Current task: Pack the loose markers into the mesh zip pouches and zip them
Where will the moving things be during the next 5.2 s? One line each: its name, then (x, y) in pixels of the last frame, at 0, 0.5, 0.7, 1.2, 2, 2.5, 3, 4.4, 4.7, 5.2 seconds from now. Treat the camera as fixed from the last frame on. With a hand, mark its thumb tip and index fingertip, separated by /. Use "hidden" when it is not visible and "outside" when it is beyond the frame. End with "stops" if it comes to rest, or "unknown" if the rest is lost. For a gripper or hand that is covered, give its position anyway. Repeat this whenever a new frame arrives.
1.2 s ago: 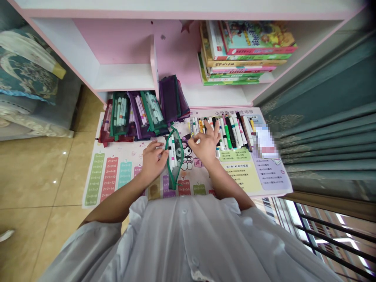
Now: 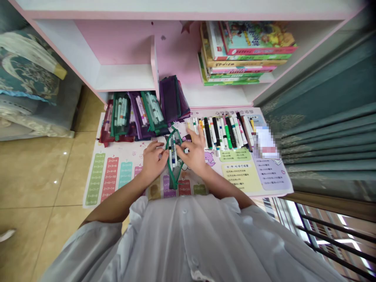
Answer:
pale yellow marker: (189, 130) (190, 131) (190, 132) (180, 145) (176, 151) (178, 154) stops
yellow marker with black cap: (201, 130) (201, 130) (201, 130) (201, 130) (201, 130) (201, 130) (199, 130) (174, 151) stops
right hand: (178, 145)/(181, 151) (191, 138)/(193, 139) (190, 140)/(191, 143) (180, 152)/(183, 155) (175, 149)/(179, 153) (200, 137)/(203, 134) (199, 137)/(201, 137) (184, 140)/(187, 144) (195, 138)/(197, 136) (192, 140)/(193, 142)

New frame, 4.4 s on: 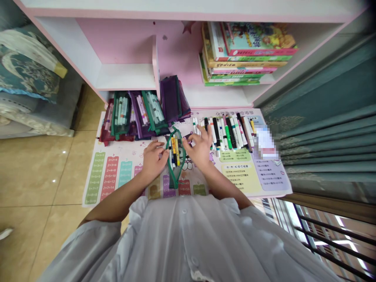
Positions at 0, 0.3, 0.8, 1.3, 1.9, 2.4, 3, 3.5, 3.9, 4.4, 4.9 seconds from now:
white marker with green band: (194, 128) (194, 128) (194, 129) (179, 149) (171, 148) (171, 151) (171, 151) (171, 151) hidden hidden hidden
white marker: (198, 128) (198, 128) (198, 128) (198, 128) (198, 128) (198, 128) (193, 130) (183, 141) (176, 146) (172, 147) (172, 148)
right hand: (184, 140)/(188, 144) (195, 138)/(198, 136) (193, 140)/(194, 142) (182, 159)/(186, 162) (173, 160)/(175, 162) (198, 135)/(200, 136) (195, 139)/(197, 140) (189, 154)/(192, 157) (178, 157)/(181, 160) (175, 150)/(179, 153) (199, 141)/(201, 139)

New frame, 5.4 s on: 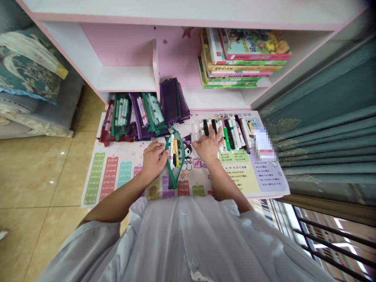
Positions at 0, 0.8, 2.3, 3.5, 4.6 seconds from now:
green mesh zip pouch: (175, 159) (174, 159) (172, 154) (184, 151) (183, 152)
white marker: (197, 132) (174, 147) hidden hidden hidden
left hand: (167, 151)/(165, 158) (167, 151)/(166, 154) (164, 158)/(161, 153) (157, 160)/(157, 161) (156, 161)/(156, 161)
right hand: (196, 143)/(197, 145) (175, 155)/(179, 158) (186, 153)/(185, 156) (163, 157)/(163, 161) (168, 155)/(168, 161)

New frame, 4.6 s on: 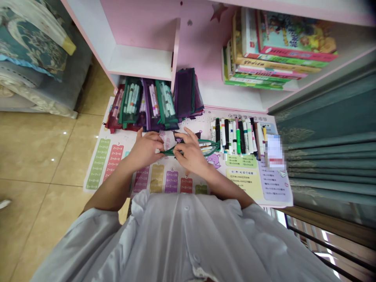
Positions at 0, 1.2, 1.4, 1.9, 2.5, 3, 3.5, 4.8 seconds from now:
green mesh zip pouch: (193, 149) (188, 148) (188, 148) (187, 148) stops
right hand: (176, 150)/(175, 156) (181, 149)/(179, 155) (181, 149)/(180, 154) (184, 148)/(183, 154) (187, 147)/(186, 153) (191, 146)/(190, 151) (194, 144)/(193, 150) (202, 142)/(200, 147)

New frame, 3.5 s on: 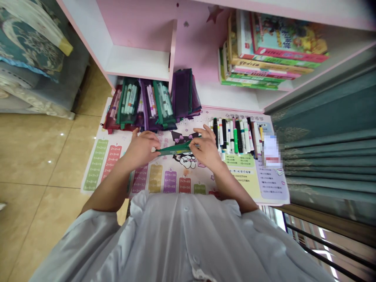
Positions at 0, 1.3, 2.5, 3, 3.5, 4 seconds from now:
right hand: (192, 144)/(191, 150) (200, 142)/(198, 146) (208, 139)/(205, 143) (211, 137)/(208, 143) (213, 137)/(211, 142) (216, 135)/(214, 140)

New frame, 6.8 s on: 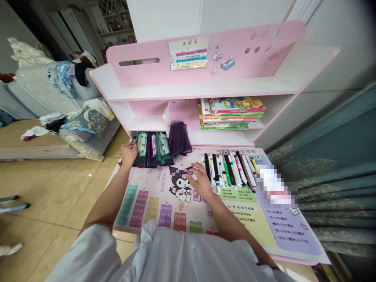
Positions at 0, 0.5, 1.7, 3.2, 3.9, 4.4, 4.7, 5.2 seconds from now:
purple mesh zip pouch: (176, 138) (176, 138) (178, 138) (177, 185) (173, 186) (186, 187) stops
left hand: (135, 145)/(138, 148) (139, 143)/(138, 146) (183, 145)/(173, 143) (175, 185)/(170, 186) (165, 187)/(161, 185) (165, 187)/(162, 187) (164, 186)/(162, 187) (162, 186)/(160, 187)
right hand: (186, 174)/(187, 173) (186, 174)/(186, 174) (186, 174)/(186, 174) (183, 185)/(184, 187) (180, 188)/(182, 187) (161, 182)/(165, 185) (161, 183)/(164, 185) (165, 184)/(165, 186)

